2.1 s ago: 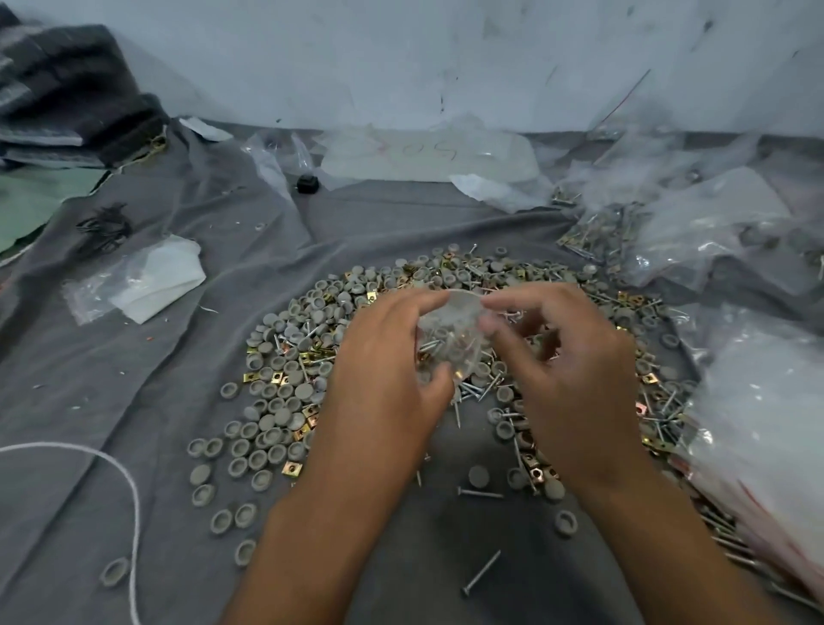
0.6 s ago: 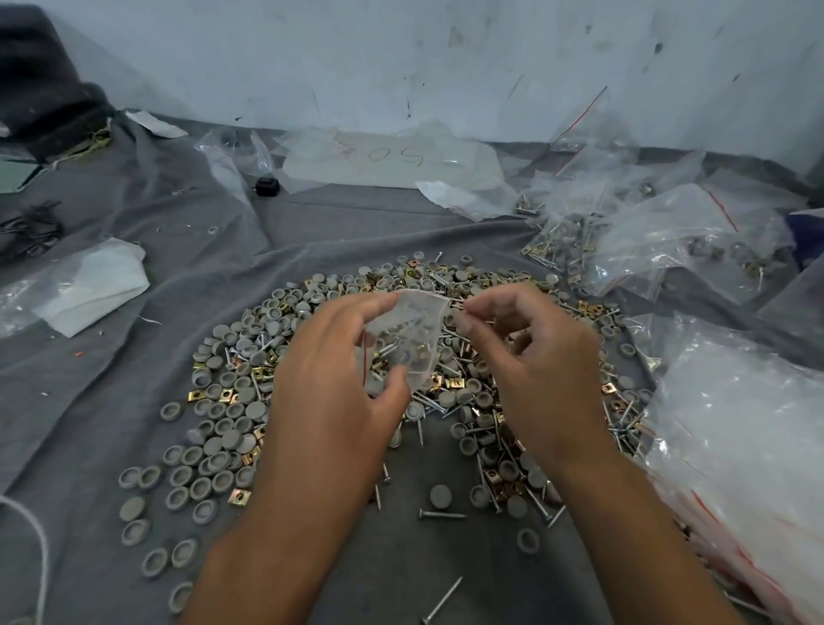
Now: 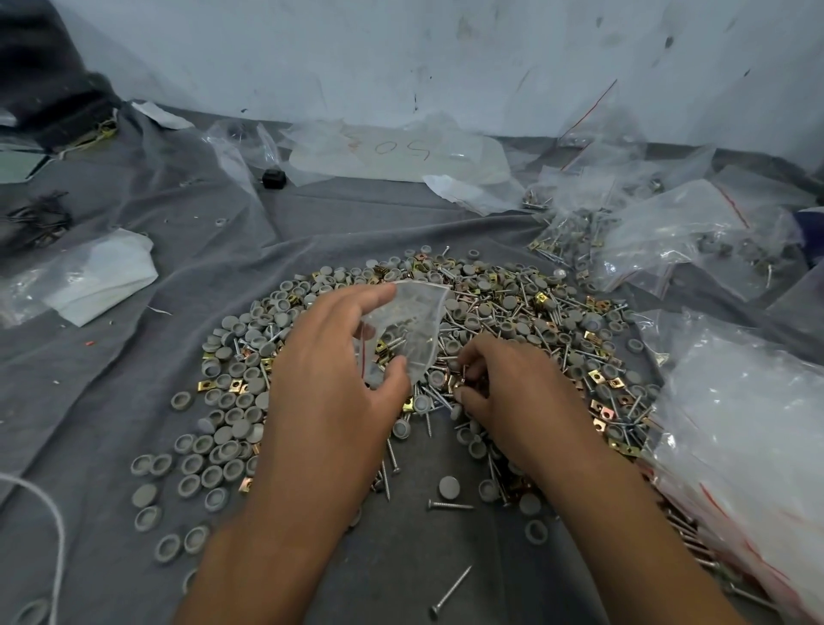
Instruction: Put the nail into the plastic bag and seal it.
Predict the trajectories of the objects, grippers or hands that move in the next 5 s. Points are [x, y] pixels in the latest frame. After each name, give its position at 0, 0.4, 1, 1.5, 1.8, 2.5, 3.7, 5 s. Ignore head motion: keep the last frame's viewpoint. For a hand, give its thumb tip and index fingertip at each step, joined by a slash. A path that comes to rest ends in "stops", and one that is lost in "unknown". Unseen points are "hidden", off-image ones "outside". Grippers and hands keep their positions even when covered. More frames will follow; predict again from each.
clear zip bag with red strip: [406, 329] [412, 330] [421, 335] [416, 338] [424, 341] [438, 372] [450, 382] [459, 388]
small brass clip: hidden [462, 372] [451, 319] [428, 330] hidden hidden hidden hidden
left hand: [407, 361]/[396, 286] [407, 364]/[398, 293] [418, 367]/[412, 294] [418, 368]/[413, 297] [451, 355]/[436, 292] [407, 314]/[384, 271] [429, 319]/[399, 266] [422, 337]/[420, 278]
right hand: [453, 381]/[454, 357] [461, 368]/[452, 363] [457, 321]/[455, 279] [452, 314]/[449, 298] [476, 316]/[464, 305] [512, 302]/[494, 301] [477, 324]/[478, 318] [516, 320]/[500, 275]

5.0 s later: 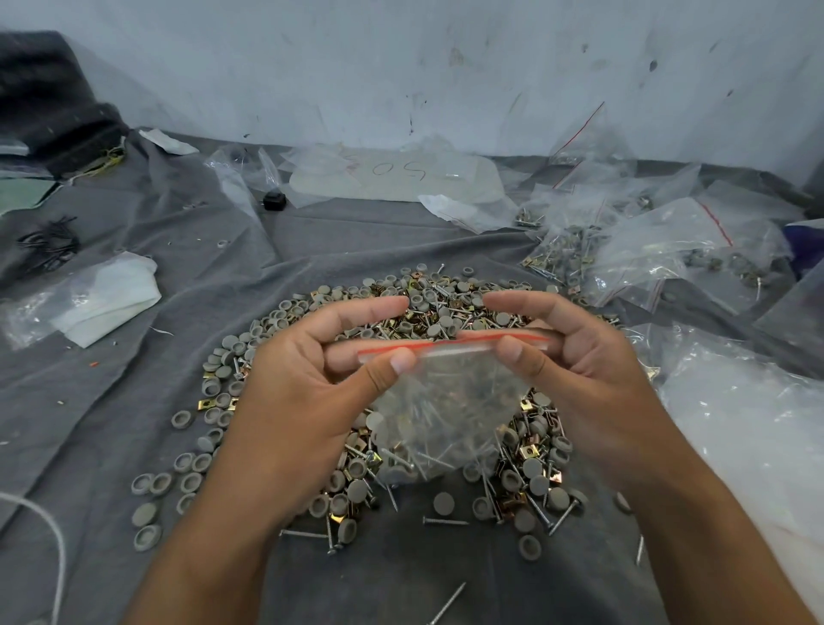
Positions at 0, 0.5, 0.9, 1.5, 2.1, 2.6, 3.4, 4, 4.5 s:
clear zip bag with red strip: [444, 406] [449, 402] [453, 408] [452, 414] [498, 262] [606, 252] stops
clear zip bag with red strip: hidden hidden hidden hidden hidden hidden [731, 398] [388, 321] [439, 352]
left hand: [411, 357]/[408, 300] [422, 352]/[421, 296] [458, 372]/[421, 324] [403, 368]/[427, 300] [371, 302]/[340, 251] [343, 317]/[333, 259] [452, 348]/[439, 308] [361, 315]/[381, 324] [455, 392]/[452, 374]
right hand: [501, 339]/[485, 297] [480, 350]/[482, 289] [459, 364]/[493, 308] [526, 358]/[484, 325] [515, 180]/[517, 162] [669, 293]/[678, 288] [785, 340]/[747, 357] [444, 412]/[434, 377] [448, 369]/[440, 379]

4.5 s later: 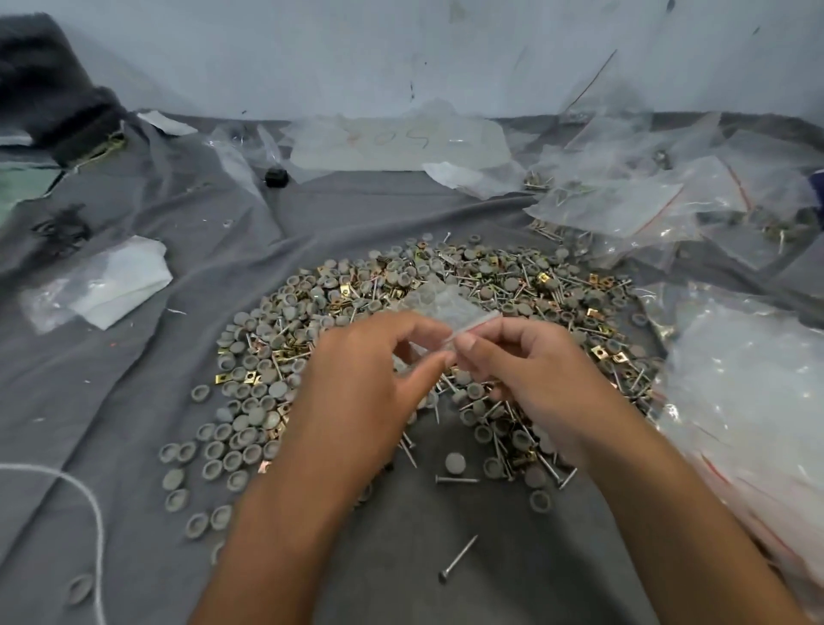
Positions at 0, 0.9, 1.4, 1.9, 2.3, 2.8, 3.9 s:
clear zip bag with red strip: [444, 316] [429, 315] [425, 330] [431, 332] [430, 337] [433, 335] [425, 342]
left hand: [461, 354]/[458, 337] [426, 348]/[434, 331] [431, 374]/[426, 313] [436, 381]/[434, 322] [445, 388]/[445, 331] [437, 375]/[437, 317] [448, 377]/[448, 317]
right hand: [454, 333]/[446, 342] [470, 439]/[473, 437] [449, 446]/[441, 433] [454, 385]/[457, 378] [451, 350]/[456, 329] [463, 441]/[454, 405] [438, 367]/[435, 339]

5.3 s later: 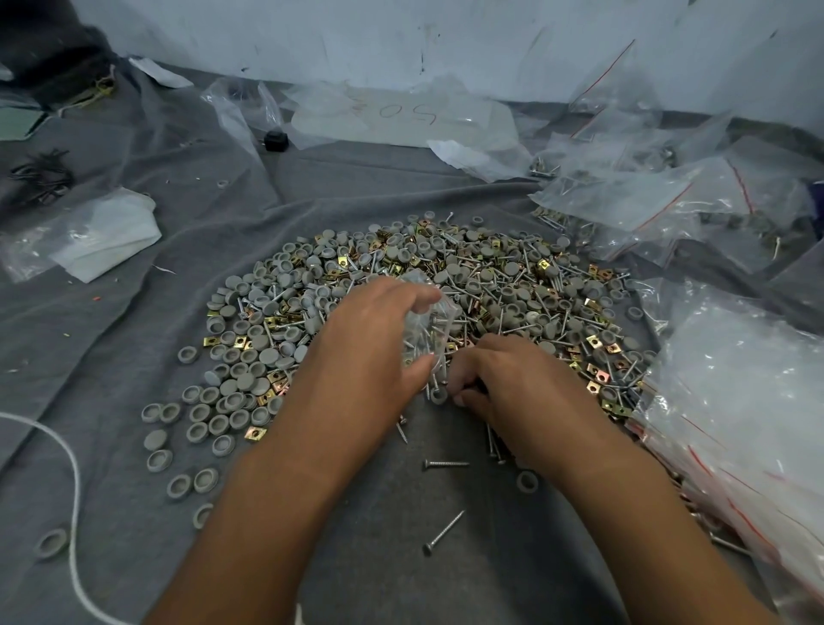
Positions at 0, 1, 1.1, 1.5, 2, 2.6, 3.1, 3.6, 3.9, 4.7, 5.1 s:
clear zip bag with red strip: [429, 322] [427, 321] [427, 320] [425, 322] [420, 330] [423, 323] [420, 326] [418, 315] [414, 314] [405, 291] [423, 330]
long steel nail: [445, 531] [445, 531] [445, 531] [445, 531] [445, 531] [445, 531] [445, 531] [445, 531] [428, 508] [412, 468] [437, 308]
long steel nail: [445, 464] [445, 464] [445, 464] [445, 464] [445, 464] [445, 464] [445, 464] [445, 464] [436, 493] hidden hidden
grey plastic cap: [438, 396] [438, 396] [438, 396] [440, 400] [440, 453] [442, 456] hidden hidden hidden hidden hidden
left hand: [438, 358]/[440, 291] [434, 361]/[436, 293] [431, 360]/[434, 295] [432, 360]/[434, 292] [439, 356]/[442, 299] [433, 356]/[434, 292] [443, 358]/[442, 291] [426, 343]/[424, 273] [424, 343]/[421, 276] [381, 321]/[403, 251] [439, 358]/[451, 290]
right hand: [450, 388]/[446, 383] [446, 390]/[443, 379] [441, 384]/[440, 370] [430, 394]/[446, 391] [425, 338]/[429, 317] [430, 462]/[437, 437] [430, 328]/[447, 314] [449, 514]/[435, 478] [431, 485]/[430, 480] [427, 488]/[422, 469] [441, 323]/[446, 308]

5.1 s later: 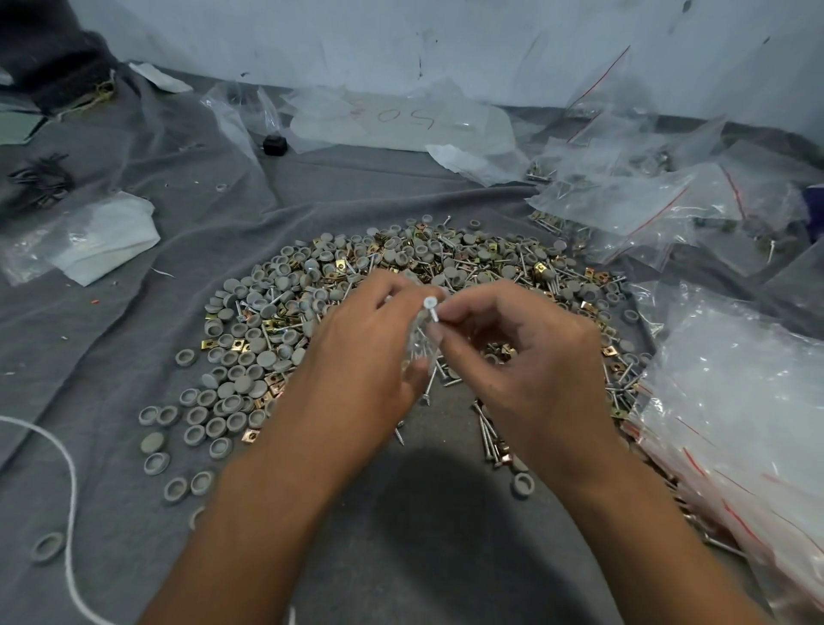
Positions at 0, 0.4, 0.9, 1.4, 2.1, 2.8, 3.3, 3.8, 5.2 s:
clear zip bag with red strip: [420, 332] [422, 327] [418, 316] [419, 319] [418, 319] [425, 327] [417, 331] [349, 242] [340, 270]
few steel nails: [489, 436] [489, 436] [489, 436] [482, 415] [460, 420] [439, 289] hidden hidden hidden
left hand: [435, 360]/[447, 293] [438, 354]/[440, 284] [435, 345]/[429, 271] [438, 346]/[432, 274] [436, 344]/[431, 271] [447, 352]/[443, 277] [443, 347]/[439, 283] [349, 248]/[344, 194] [334, 272]/[344, 226]
right hand: [437, 326]/[442, 311] [434, 311]/[449, 278] [471, 385]/[486, 379] [485, 407]/[489, 383] [456, 410]/[465, 385] [450, 302]/[443, 290] [429, 313]/[432, 293] [382, 426]/[408, 416] [363, 447]/[351, 430]

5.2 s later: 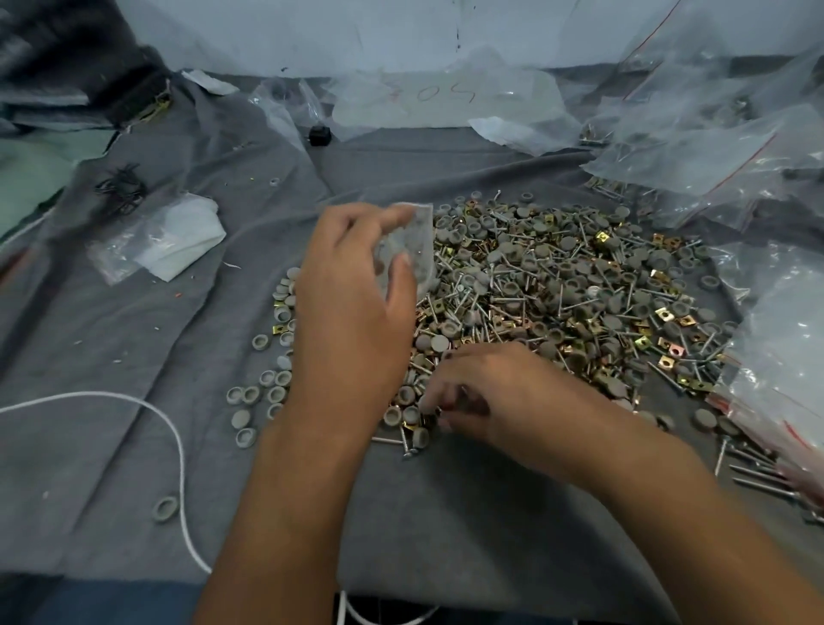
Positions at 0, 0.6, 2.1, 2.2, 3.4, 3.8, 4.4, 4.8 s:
clear zip bag with red strip: [407, 247] [439, 281] [425, 274] [426, 274] [465, 301] stops
left hand: [401, 250]/[409, 204] [439, 288]/[453, 236] [391, 271]/[421, 229] [400, 271]/[425, 229] [482, 323]/[487, 258] [492, 323]/[500, 262] stops
right hand: [434, 422]/[421, 405] [456, 339]/[455, 336] [412, 466]/[404, 440] [419, 471]/[413, 451] [569, 348]/[567, 325] [567, 349]/[564, 330] [563, 327]/[552, 319] [552, 315]/[548, 307]

